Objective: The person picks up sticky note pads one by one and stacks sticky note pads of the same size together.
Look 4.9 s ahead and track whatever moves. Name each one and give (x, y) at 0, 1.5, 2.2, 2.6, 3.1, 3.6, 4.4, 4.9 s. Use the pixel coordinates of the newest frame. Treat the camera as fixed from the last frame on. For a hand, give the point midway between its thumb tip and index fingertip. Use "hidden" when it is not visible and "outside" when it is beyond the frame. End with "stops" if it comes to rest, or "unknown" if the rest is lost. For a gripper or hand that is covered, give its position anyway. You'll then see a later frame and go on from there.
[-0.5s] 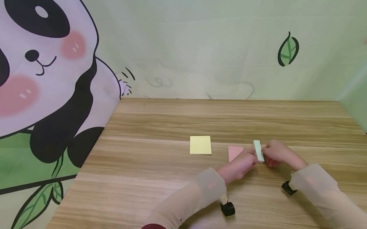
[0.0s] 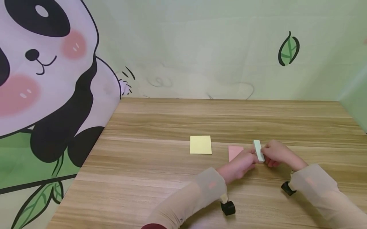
left hand: (251, 153) (226, 144) (223, 143) (224, 143) (239, 178) (236, 176) (237, 174) (228, 175)
right hand: (255, 152) (239, 137) (234, 137) (235, 137) (230, 141) (227, 143) (227, 143) (225, 139)

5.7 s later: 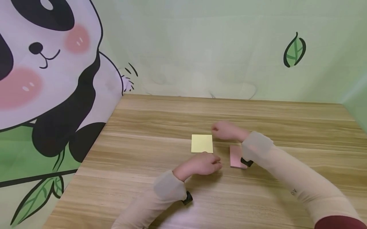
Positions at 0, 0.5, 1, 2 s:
left hand: (214, 163) (216, 159) (218, 160) (199, 163)
right hand: (210, 132) (207, 132) (207, 132) (195, 134)

